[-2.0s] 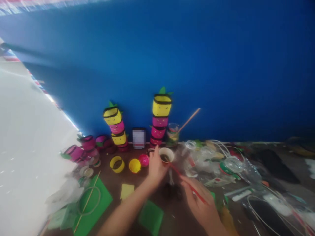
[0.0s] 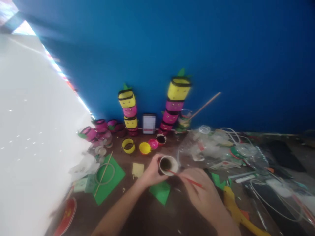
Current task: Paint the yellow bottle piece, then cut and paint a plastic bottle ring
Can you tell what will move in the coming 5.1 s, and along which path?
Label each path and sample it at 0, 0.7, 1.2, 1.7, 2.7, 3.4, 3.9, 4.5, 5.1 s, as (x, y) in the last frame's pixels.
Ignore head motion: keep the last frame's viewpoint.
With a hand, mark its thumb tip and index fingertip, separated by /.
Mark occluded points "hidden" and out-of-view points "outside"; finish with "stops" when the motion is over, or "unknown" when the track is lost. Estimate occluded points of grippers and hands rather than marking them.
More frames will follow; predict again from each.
red paintbrush: (185, 178) (187, 177) (184, 181) (181, 178) (190, 180) (196, 191) (193, 199) (191, 199) (189, 175)
right hand: (182, 176)/(177, 177) (182, 175)/(177, 177) (181, 176)/(175, 176) (182, 177)/(175, 176) (188, 179)/(183, 178) (203, 202)/(191, 190) (198, 213)/(183, 198) (187, 199)/(178, 188) (184, 171)/(179, 173)

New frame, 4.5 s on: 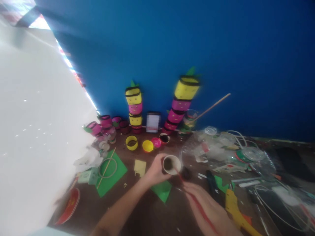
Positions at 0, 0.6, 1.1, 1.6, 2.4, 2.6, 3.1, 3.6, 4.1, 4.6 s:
red paintbrush: (194, 198) (194, 175) (191, 175) (193, 175) (203, 195) (201, 196) (199, 196) (196, 196) (197, 197) (202, 198)
right hand: (190, 199)/(181, 186) (188, 170)/(183, 173) (186, 171)/(181, 174) (186, 171)/(182, 175) (207, 196)/(197, 188) (212, 205)/(193, 191) unknown

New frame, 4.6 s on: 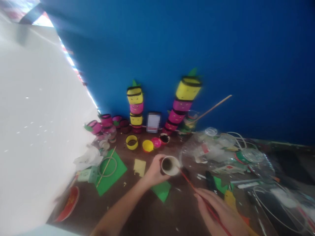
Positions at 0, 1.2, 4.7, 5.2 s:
red paintbrush: (202, 198) (195, 197) hidden hidden
orange paper cup with white inside: (170, 166) (170, 166) (172, 148) (172, 148)
left hand: (171, 175)/(166, 157) (172, 175)/(166, 158) (85, 159)/(84, 156) (79, 161)/(80, 161)
right hand: (200, 199)/(194, 192) (186, 186)/(180, 186) unknown

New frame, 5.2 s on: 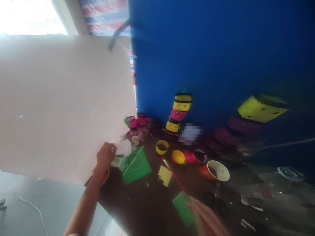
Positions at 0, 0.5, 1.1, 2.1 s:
red paintbrush: hidden (171, 184) (172, 183) (177, 187)
small crumpled white tissue: (124, 147) (120, 145) (128, 149) (149, 165)
left hand: (115, 148)/(115, 148) (113, 146)/(113, 144) (122, 150)/(123, 153) (147, 169)/(143, 158)

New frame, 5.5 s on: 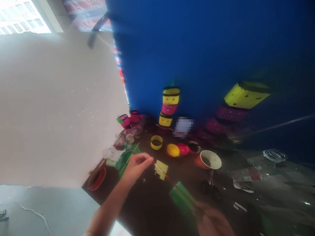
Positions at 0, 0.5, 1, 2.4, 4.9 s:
left hand: (154, 157)/(153, 164) (155, 160)/(154, 165) (154, 162)/(154, 165) (151, 158)/(153, 164) (145, 153)/(148, 159)

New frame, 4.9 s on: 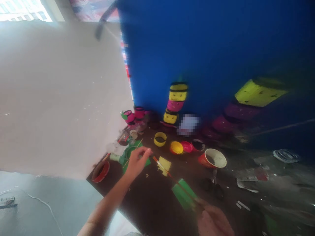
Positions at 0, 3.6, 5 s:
large white tissue sheet: (116, 149) (149, 169) (151, 166)
left hand: (150, 149)/(152, 155) (150, 163)/(150, 159) (150, 160)/(149, 158)

